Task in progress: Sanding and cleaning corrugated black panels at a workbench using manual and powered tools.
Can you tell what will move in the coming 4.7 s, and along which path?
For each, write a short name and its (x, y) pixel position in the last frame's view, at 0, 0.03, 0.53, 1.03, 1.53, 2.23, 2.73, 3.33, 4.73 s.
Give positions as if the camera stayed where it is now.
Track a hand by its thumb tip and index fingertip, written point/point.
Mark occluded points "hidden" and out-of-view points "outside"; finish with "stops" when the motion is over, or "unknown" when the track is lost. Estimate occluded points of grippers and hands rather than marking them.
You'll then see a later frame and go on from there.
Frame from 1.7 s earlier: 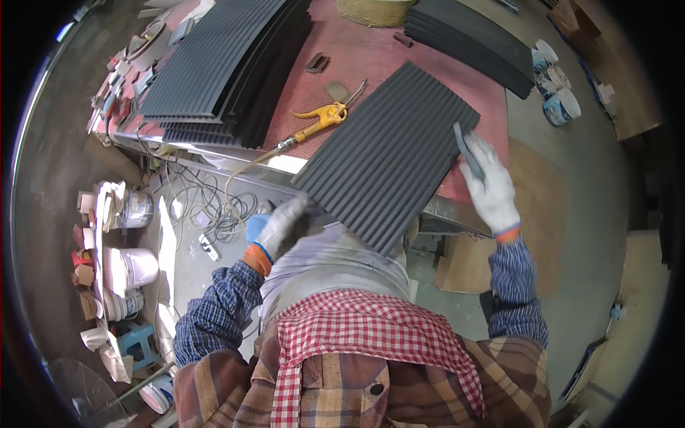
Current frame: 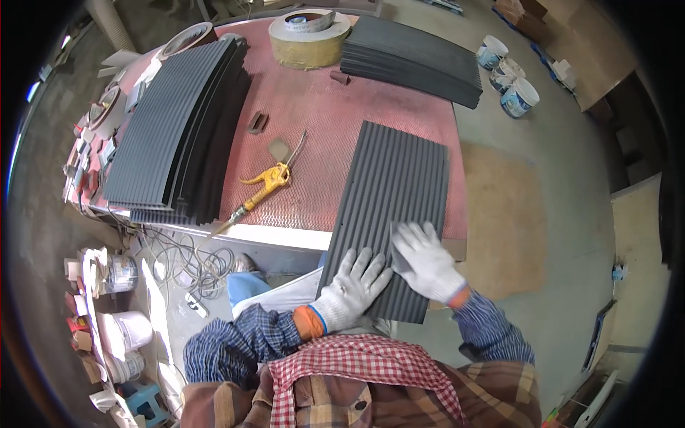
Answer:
grey sanding pad: (401, 246) (397, 235) (374, 169) (370, 131) (425, 203) (432, 180) (425, 215) (425, 168) (429, 143)
left hand: (374, 311)/(387, 270) (371, 310)/(384, 270) (367, 302)/(386, 269) (374, 296)/(390, 271) (366, 298)/(383, 271) (361, 297)/(380, 270) (376, 291)/(392, 269) stops
right hand: (404, 262)/(403, 230) (397, 257)/(394, 225) (366, 182)/(370, 160) (358, 135)/(366, 119) (415, 217)/(424, 192) (423, 189)/(431, 169) (414, 232)/(425, 204) (416, 179)/(423, 161) (421, 144)/(429, 133)

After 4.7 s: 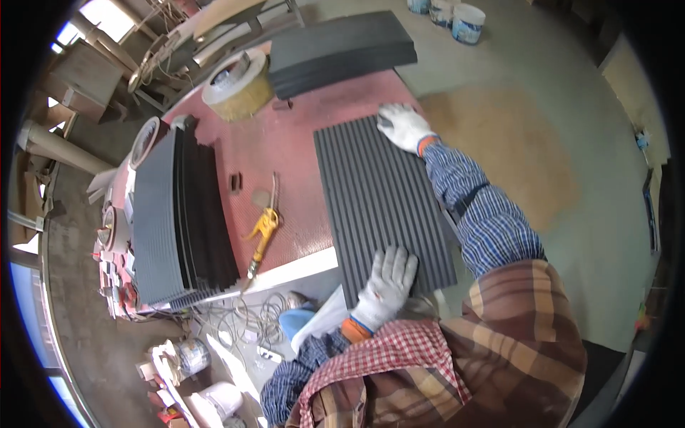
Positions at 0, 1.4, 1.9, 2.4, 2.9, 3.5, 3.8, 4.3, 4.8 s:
black corrugated panel: (383, 201) (383, 180) (350, 130) (363, 178) (328, 112) (197, 208) (173, 232) (161, 235) (155, 231)
grey sanding pad: (386, 120) (463, 269) (471, 222) (407, 183) (383, 105) (216, 163) (191, 195) (182, 224) (183, 191)
left hand: (404, 283)/(412, 257) (356, 249)/(356, 251) (310, 199)/(299, 188) (324, 262)/(321, 252) (267, 301)/(238, 289) (222, 306)/(219, 293) (189, 308)/(190, 305) (170, 301)/(183, 302) (161, 288)/(175, 292)
right hand: (379, 125)/(382, 110) (456, 290)/(456, 264) (473, 237)/(471, 208) (405, 191)/(399, 180) (388, 81)/(386, 81) (219, 140)/(216, 141) (190, 173)/(191, 177) (175, 203)/(177, 207) (188, 166)/(185, 174)

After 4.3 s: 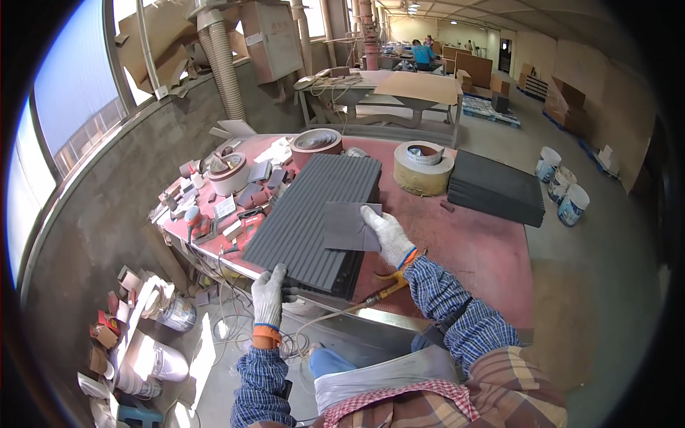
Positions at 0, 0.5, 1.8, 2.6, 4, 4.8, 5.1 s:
grey sanding pad: (351, 226) (371, 206) (489, 286) stops
yellow air blow gun: (394, 284) (394, 284) (403, 277) (254, 286) (231, 269) (247, 203) (349, 246)
left hand: (281, 266)/(285, 276) (280, 250)/(283, 264) (395, 291)/(397, 271) (268, 298)/(256, 288) (225, 281)/(228, 273) (253, 202)/(243, 202) (340, 254)/(335, 253)
right hand: (365, 208)/(354, 211) (397, 195)/(379, 197) (509, 286)/(493, 280) stops

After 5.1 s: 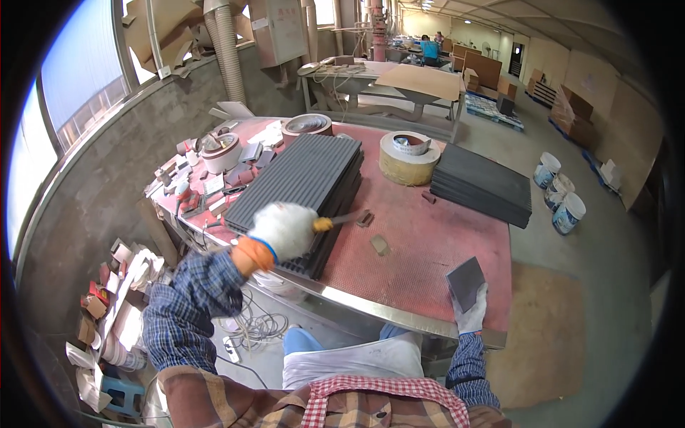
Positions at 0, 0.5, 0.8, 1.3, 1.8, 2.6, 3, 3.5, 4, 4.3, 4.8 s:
grey sanding pad: (466, 284) (478, 290) (475, 296) (479, 297) (501, 303) (497, 306) stops
yellow air blow gun: (319, 225) (411, 319) (426, 306) (438, 333) (448, 333) (422, 322) (397, 307) (290, 160) (309, 165) (303, 166) (303, 166)
left hand: (309, 231)/(304, 230) (402, 323)/(395, 318) (423, 313)/(413, 304) (429, 338)/(421, 333) (437, 341)/(430, 335) (412, 327)/(411, 325) (390, 318)/(398, 305) (287, 173)/(279, 162) (310, 182)/(314, 166) (341, 188)/(346, 170) (527, 364)/(538, 336)
right hand: (487, 286)/(472, 279) (494, 297)/(482, 287) (493, 301)/(475, 295) (497, 300)/(482, 294) (500, 302)/(493, 314) (491, 309)/(501, 289) (488, 308)/(498, 289) (510, 306)/(491, 300) (509, 309)/(491, 301) (511, 310)/(491, 303) (511, 306)/(490, 298)

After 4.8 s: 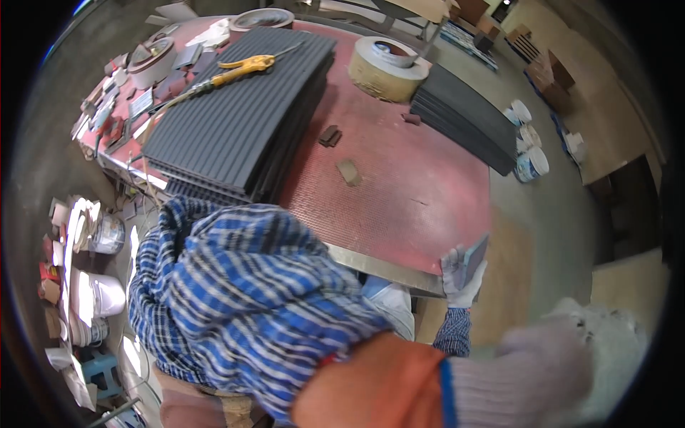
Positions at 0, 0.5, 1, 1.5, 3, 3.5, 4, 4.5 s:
grey sanding pad: (474, 260) (467, 258) (470, 267) (466, 256) (415, 309) (410, 305) (406, 302) (431, 348)
left hand: (537, 369)/(549, 340) (524, 360)/(547, 324) (531, 349)/(562, 307) (359, 319)/(339, 299) (297, 244)/(292, 244) (299, 249)/(295, 252) (301, 258)/(299, 252) (304, 269)/(300, 259)
right hand: (488, 260)/(467, 246) (484, 261)/(462, 248) (486, 268)/(467, 252) (484, 261)/(463, 245) (433, 309)/(420, 303) (403, 327)/(406, 320) (423, 302)/(420, 304) (442, 348)/(436, 342)

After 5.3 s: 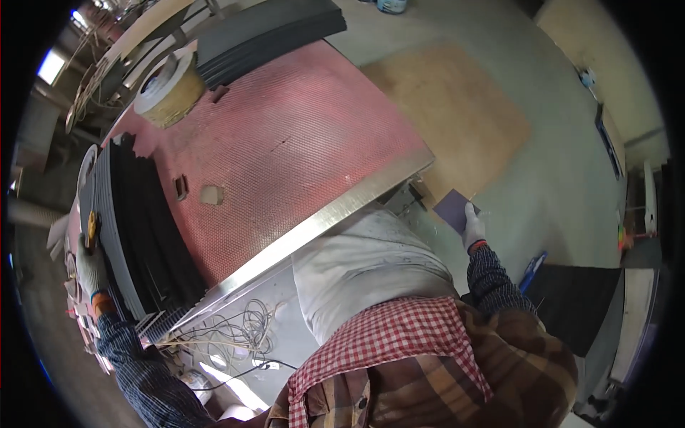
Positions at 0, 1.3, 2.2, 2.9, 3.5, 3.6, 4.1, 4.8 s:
grey sanding pad: (454, 210) (450, 252) (459, 281) (456, 282) (454, 284) (452, 281) (454, 274) (452, 265)
yellow air blow gun: (92, 228) (390, 297) (433, 262) (441, 253) (361, 225) (343, 230) (376, 247) (394, 264)
left hand: (89, 249)/(82, 234) (346, 312)/(342, 305) (437, 272)/(429, 266) (434, 253)/(428, 250) (324, 231)/(320, 226) (308, 241)/(299, 237) (348, 261)/(337, 260) (374, 280)/(361, 276)
right hand: (470, 202)/(460, 207) (463, 245)/(454, 249) (469, 274)/(461, 282) (466, 274)/(457, 285) (463, 277)/(455, 289) (462, 274)/(454, 285) (463, 265)/(456, 274) (462, 256)/(456, 261)

